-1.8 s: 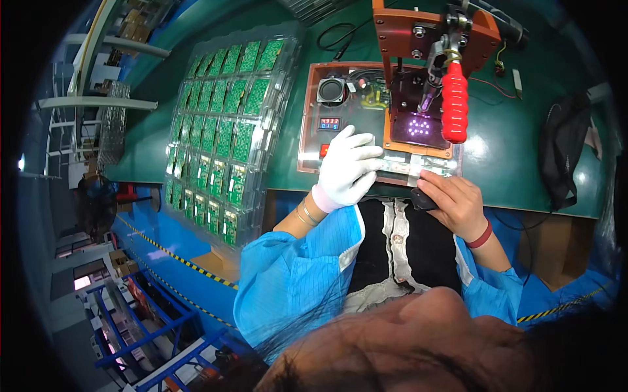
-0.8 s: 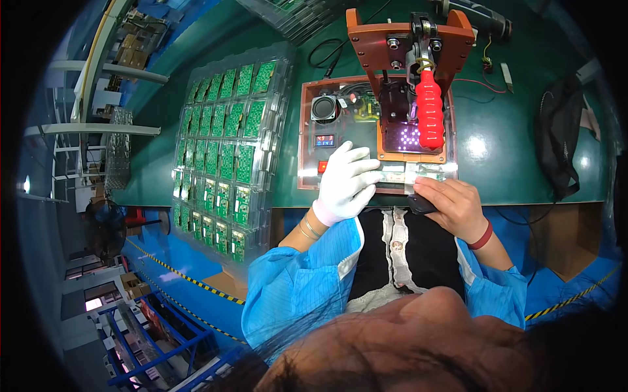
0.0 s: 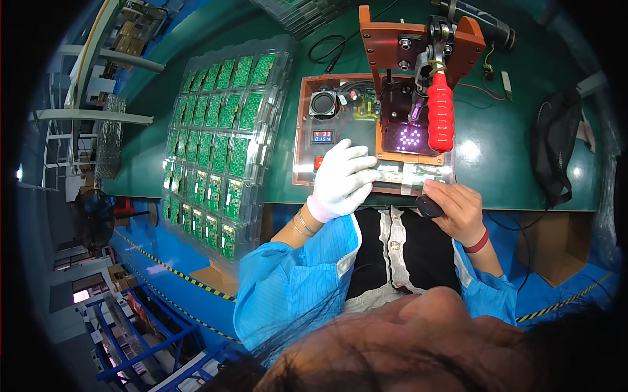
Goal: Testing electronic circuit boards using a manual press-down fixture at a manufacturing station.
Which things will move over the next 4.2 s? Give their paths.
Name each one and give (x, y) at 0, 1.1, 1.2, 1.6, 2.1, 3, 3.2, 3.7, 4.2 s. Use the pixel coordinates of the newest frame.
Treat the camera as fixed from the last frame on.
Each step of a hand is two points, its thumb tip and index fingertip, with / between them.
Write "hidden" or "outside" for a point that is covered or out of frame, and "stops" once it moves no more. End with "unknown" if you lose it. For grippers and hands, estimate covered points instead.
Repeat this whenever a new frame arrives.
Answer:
black wired handheld device: (429, 206) (426, 199) (426, 198) (426, 197) (426, 196) (430, 197) (432, 196) (471, 184) (477, 183)
left hand: (370, 185)/(377, 177) (360, 182)/(367, 176) (360, 182)/(368, 176) (362, 181)/(368, 174) (361, 182)/(368, 176) (362, 181)/(368, 175) (364, 181)/(369, 175) (368, 176)/(362, 180) (367, 175)/(363, 178)
right hand: (428, 204)/(426, 187) (421, 204)/(427, 182) (421, 205)/(427, 181) (421, 205)/(427, 181) (421, 205)/(427, 180) (422, 205)/(428, 180) (423, 204)/(428, 182) (465, 185)/(456, 167) (490, 176)/(460, 170)

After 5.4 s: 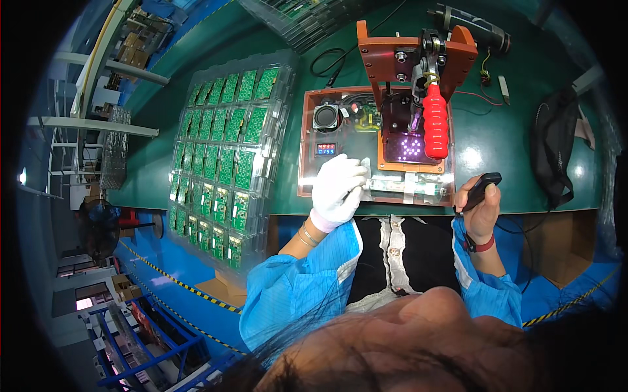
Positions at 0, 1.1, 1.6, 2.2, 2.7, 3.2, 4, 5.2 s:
black wired handheld device: (481, 191) (477, 180) (475, 188) (491, 183) (458, 182) (460, 191) (503, 159) outside
red toggle clamp lever: (436, 122) (436, 122) (436, 122) (436, 122) (436, 122) (436, 122) (436, 122) outside
right hand: (491, 183)/(465, 185) (477, 181)/(471, 157) (473, 189)/(465, 169) (475, 183)/(484, 160) (444, 193)/(449, 170) (445, 199)/(450, 178) (484, 159)/(492, 140) outside

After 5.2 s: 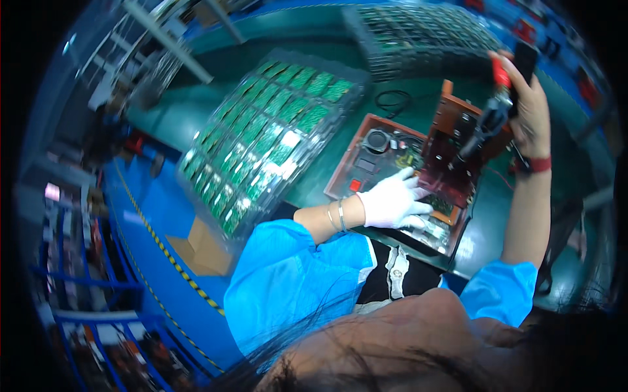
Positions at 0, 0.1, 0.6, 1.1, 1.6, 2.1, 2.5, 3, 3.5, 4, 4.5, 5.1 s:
black wired handheld device: (523, 67) (523, 64) (530, 60) (531, 62) (533, 63) (525, 62) (516, 83) (508, 90) (499, 97) (497, 97) (506, 96) (502, 241)
red toggle clamp lever: (500, 73) (503, 71) (514, 72) (515, 74) (517, 74) (508, 74) (495, 68) (476, 70) (475, 67) (472, 67) (482, 68) (464, 181)
green circuit board: (439, 203) (440, 205) (295, 126) hidden hidden hidden hidden hidden hidden hidden hidden hidden
green circuit board: hidden hidden hidden hidden hidden hidden (375, 151) (393, 168) (431, 201) (438, 203) (432, 199) (433, 197)
left hand: (424, 220)/(433, 200) (424, 216)/(430, 198) (276, 137)/(284, 129) (212, 146)/(216, 140) (196, 165)/(199, 162) (241, 119)/(247, 116) (345, 157)/(356, 155) (373, 176)/(382, 167) (412, 205)/(427, 188) (418, 220)/(433, 194) (405, 213)/(416, 187) (351, 179)/(364, 157)
right hand: (506, 60)/(495, 53) (505, 59)/(496, 53) (514, 64)/(504, 59) (517, 64)/(508, 55) (519, 64)/(509, 55) (508, 61)/(502, 59) (499, 62)/(495, 61) (489, 60)/(482, 61) (489, 64)/(482, 65) (490, 65)/(483, 67) (502, 69)/(496, 69) (471, 220)/(482, 204)

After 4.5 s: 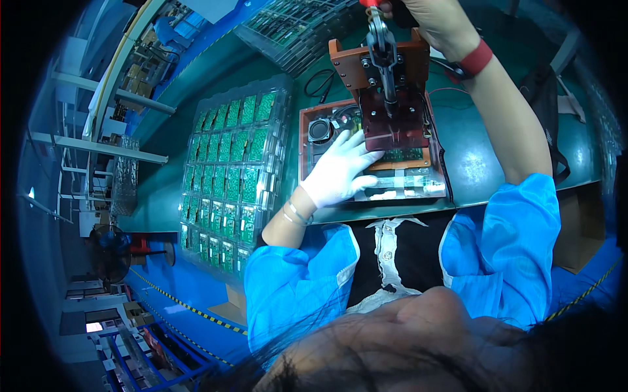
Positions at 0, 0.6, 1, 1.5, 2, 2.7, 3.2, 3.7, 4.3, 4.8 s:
black wired handheld device: (403, 13) (477, 164) (512, 177) (477, 176) (454, 175) (459, 165) (459, 165) (460, 165) (469, 170) (476, 150)
red toggle clamp lever: (370, 3) (405, 112) stops
left hand: (380, 180)/(379, 150) (320, 176)/(319, 150) (321, 168)/(321, 145) (314, 165)/(313, 146) stops
right hand: outside (434, 158)/(431, 138) (490, 188)/(489, 162) (464, 186)/(463, 160) (441, 189)/(440, 164) (455, 165)/(448, 160) (456, 164)/(449, 159) (456, 166)/(450, 160) (455, 177)/(455, 156) (477, 151)/(474, 129)

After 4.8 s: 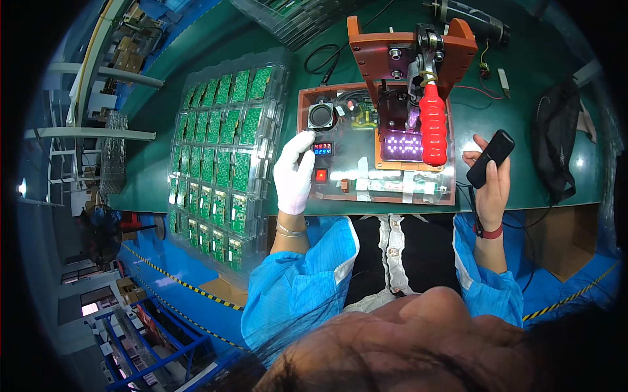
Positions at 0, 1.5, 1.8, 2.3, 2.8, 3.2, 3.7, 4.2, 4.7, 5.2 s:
black wired handheld device: (490, 159) (492, 158) (487, 157) (487, 158) (487, 158) (487, 158) (487, 160) (433, 215) (416, 211) (418, 212)

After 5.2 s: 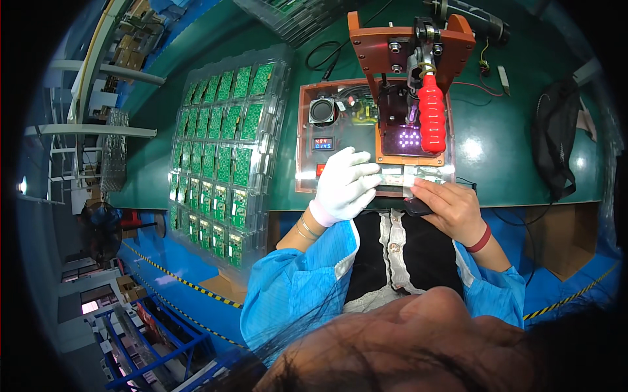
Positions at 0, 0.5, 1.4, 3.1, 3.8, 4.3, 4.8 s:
black wired handheld device: (418, 206) (425, 206) (419, 200) (425, 195) stops
right hand: (422, 207)/(417, 188) (425, 205)/(422, 188) (421, 211)/(425, 185) (422, 208)/(428, 179) (422, 207)/(427, 178) unknown

